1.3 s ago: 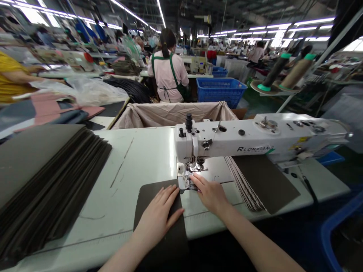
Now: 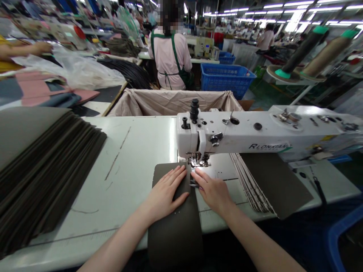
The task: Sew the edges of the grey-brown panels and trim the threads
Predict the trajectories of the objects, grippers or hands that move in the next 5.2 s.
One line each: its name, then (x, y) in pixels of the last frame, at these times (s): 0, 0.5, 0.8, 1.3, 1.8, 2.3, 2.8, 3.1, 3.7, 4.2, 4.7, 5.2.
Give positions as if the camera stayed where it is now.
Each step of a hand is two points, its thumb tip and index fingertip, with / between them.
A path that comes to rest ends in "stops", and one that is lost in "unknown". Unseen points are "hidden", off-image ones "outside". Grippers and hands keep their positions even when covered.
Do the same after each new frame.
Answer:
grey-brown fabric panel: (174, 212) (175, 213) (175, 213) (175, 213) (173, 212) (174, 205) (173, 190) (173, 178) (171, 159) (170, 145) (170, 143) (169, 141)

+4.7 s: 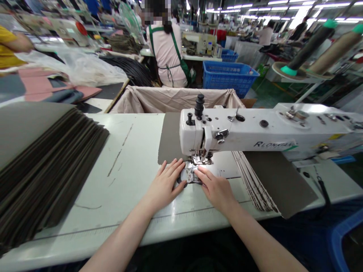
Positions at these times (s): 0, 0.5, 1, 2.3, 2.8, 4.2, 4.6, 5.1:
grey-brown fabric panel: (172, 140) (171, 138) (156, 165) (171, 207) (170, 212) outside outside (141, 224)
small metal thread snips: (197, 182) (198, 182) (200, 180) (235, 223) (266, 253) outside outside (236, 258)
right hand: (205, 183)/(195, 171) (205, 183)/(196, 171) (206, 184)/(197, 174) (235, 231)/(235, 234) (267, 258)/(271, 263) outside outside outside/(226, 265)

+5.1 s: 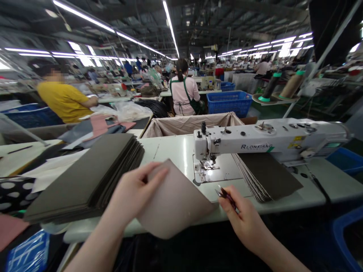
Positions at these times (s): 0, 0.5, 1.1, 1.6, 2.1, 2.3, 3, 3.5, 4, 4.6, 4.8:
grey-brown fabric panel: (173, 200) (79, 158) (87, 169) (120, 146) stops
grey-brown fabric panel: (269, 172) (269, 172) (269, 172) (269, 172) (216, 206) (191, 206) (190, 207) (196, 202) stops
small metal thread snips: (226, 197) (218, 207) (249, 197) (282, 194) (233, 193) (216, 192) (206, 179) stops
left hand: (163, 171)/(161, 168) (70, 184)/(77, 173) (87, 202)/(87, 188) (175, 208)/(180, 198) (214, 188)/(211, 180) (185, 190)/(175, 175) (188, 200)/(191, 184) (198, 188)/(200, 174) stops
right hand: (221, 200)/(222, 204) (213, 212)/(215, 216) (241, 201)/(242, 192) (282, 193)/(273, 184) unknown

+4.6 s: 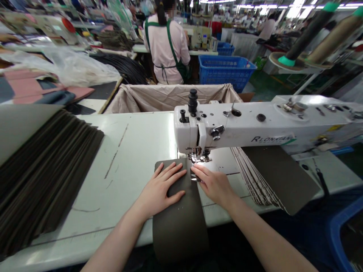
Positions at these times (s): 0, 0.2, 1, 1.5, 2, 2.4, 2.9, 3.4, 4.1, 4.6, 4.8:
grey-brown fabric panel: (179, 206) (179, 204) (173, 200) (173, 184) (172, 168) (170, 155) (168, 142) (167, 139) stops
left hand: (182, 192)/(187, 171) (182, 190)/(187, 170) (179, 184)/(185, 170) stops

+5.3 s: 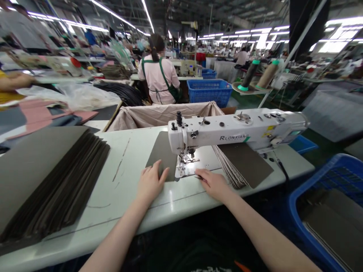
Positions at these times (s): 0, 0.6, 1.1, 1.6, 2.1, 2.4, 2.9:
grey-brown fabric panel: (162, 155) (165, 206) (172, 201) (176, 201) (175, 200) (175, 199) (177, 199)
small metal thread snips: (199, 177) (233, 209) (223, 207) (222, 205) (222, 205) (221, 205) (229, 199)
left hand: (170, 172)/(165, 160) (164, 227)/(169, 201) (210, 206)/(212, 198) (214, 202)/(213, 204) (213, 204)/(214, 205) (214, 204)/(214, 205) (207, 223)/(204, 231)
right hand: (203, 183)/(195, 174) (234, 214)/(234, 218) (224, 212)/(225, 214) (225, 211)/(227, 214) (225, 211)/(227, 213) (223, 211)/(225, 213) (229, 205)/(230, 207)

